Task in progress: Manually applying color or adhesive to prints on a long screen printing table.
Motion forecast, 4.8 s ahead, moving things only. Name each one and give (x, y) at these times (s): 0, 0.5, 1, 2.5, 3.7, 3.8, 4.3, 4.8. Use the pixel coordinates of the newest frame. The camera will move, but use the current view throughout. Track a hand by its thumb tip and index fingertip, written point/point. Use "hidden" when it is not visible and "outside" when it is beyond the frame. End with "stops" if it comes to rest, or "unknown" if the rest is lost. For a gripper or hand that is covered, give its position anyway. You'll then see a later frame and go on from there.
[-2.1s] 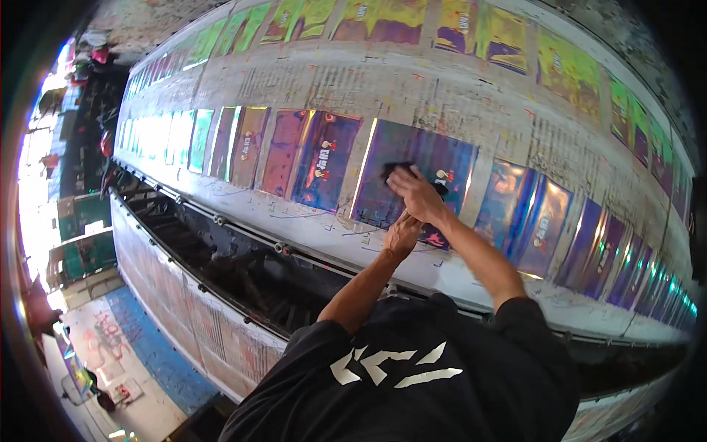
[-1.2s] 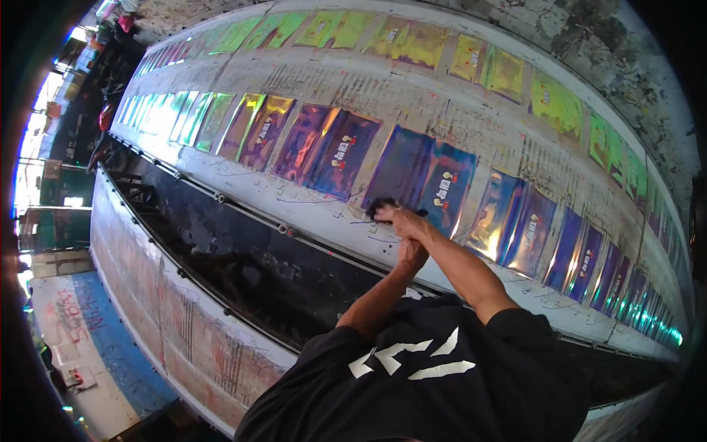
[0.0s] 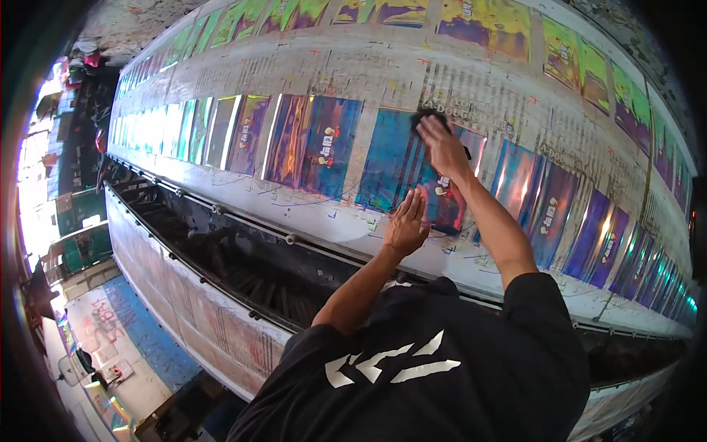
black wiping cloth: (433, 125) (388, 149) (424, 235) (486, 199) (575, 241) (586, 215) (589, 189) (573, 282)
left hand: (429, 225)/(422, 198) (426, 223)/(425, 196) (433, 205)/(434, 185) (508, 265)/(506, 248) (571, 288)/(569, 263) (572, 287)/(569, 264) (573, 284)/(570, 260) (565, 270)/(568, 253)
right hand: (427, 151)/(418, 135) (387, 173)/(374, 160) (440, 243)/(428, 213) (499, 221)/(482, 211) (583, 252)/(579, 244) (585, 237)/(580, 229) (579, 215)/(578, 199) (580, 288)/(575, 277)

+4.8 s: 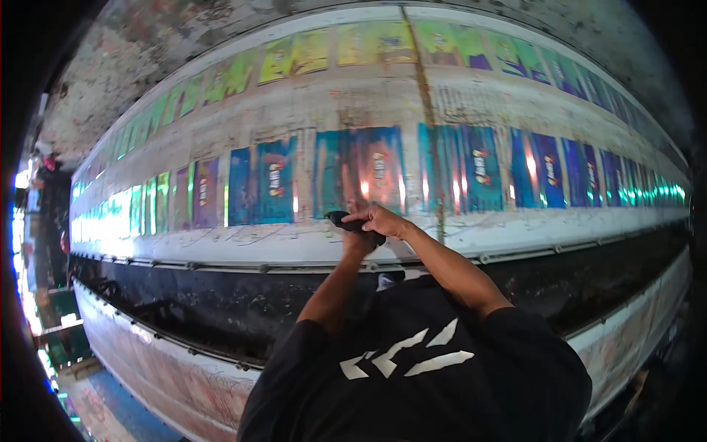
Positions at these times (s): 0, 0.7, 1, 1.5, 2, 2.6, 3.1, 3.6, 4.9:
black wiping cloth: (356, 225) (465, 177) (444, 131) (431, 174) (510, 201) (550, 165) (506, 200) (510, 185) (565, 138)
left hand: (383, 226)/(377, 208) (471, 231)/(460, 202) (475, 234)/(463, 204) (470, 227)/(459, 204) (493, 215)/(486, 196) (541, 222)/(531, 201) (540, 231)/(527, 209) (542, 209)/(542, 186) (584, 219)/(578, 202)
right hand: (375, 228)/(355, 219) (478, 193)/(468, 182) (444, 160)/(432, 151) (442, 193)/(424, 184) (521, 210)/(505, 193) (550, 186)/(545, 174) (516, 197)/(505, 197) (520, 194)/(515, 181) (571, 151)/(565, 142)

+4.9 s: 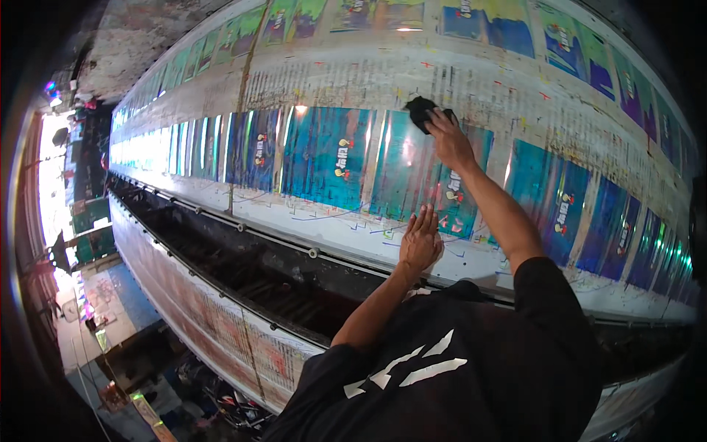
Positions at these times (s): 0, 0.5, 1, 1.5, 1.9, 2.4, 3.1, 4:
black wiping cloth: (426, 114) (426, 130) (434, 232) (541, 212) (513, 182) (512, 201) (608, 263) (576, 248)
left hand: (438, 241)/(435, 213) (441, 230)/(440, 207) (439, 225)/(443, 206) (525, 262)/(522, 240) (528, 260)/(518, 242) (528, 260)/(521, 236) (580, 269)/(586, 248) (589, 281)/(588, 258)
right hand: (438, 135)/(428, 120) (423, 156)/(418, 140) (450, 243)/(436, 220) (540, 238)/(529, 226) (513, 208)/(501, 198) (517, 228)/(504, 216) (616, 266)/(613, 247) (584, 242)/(575, 235)

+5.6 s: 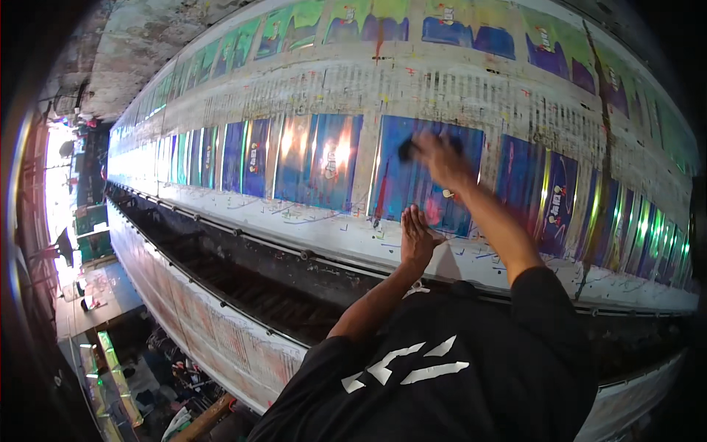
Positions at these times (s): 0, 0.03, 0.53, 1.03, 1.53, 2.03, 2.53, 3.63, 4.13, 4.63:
black wiping cloth: (425, 148) (437, 132) (422, 129) (401, 243) (574, 220) (541, 153) (502, 182) (632, 224) (588, 211) (567, 233)
left hand: (443, 239)/(419, 210) (445, 239)/(420, 210) (432, 246)/(418, 217) (395, 244)/(394, 240) (523, 257)/(524, 232) (524, 268)/(518, 239) (525, 266)/(517, 238) (590, 278)/(593, 253) (586, 285)/(590, 260) (582, 279)/(584, 257)
right hand: (429, 161)/(413, 152) (430, 156)/(416, 145) (410, 153)/(396, 140) (420, 249)/(401, 237) (575, 233)/(578, 212) (525, 180)/(514, 163) (503, 199)/(488, 187) (628, 246)/(630, 226) (590, 226)/(582, 214) (571, 247)/(561, 239)

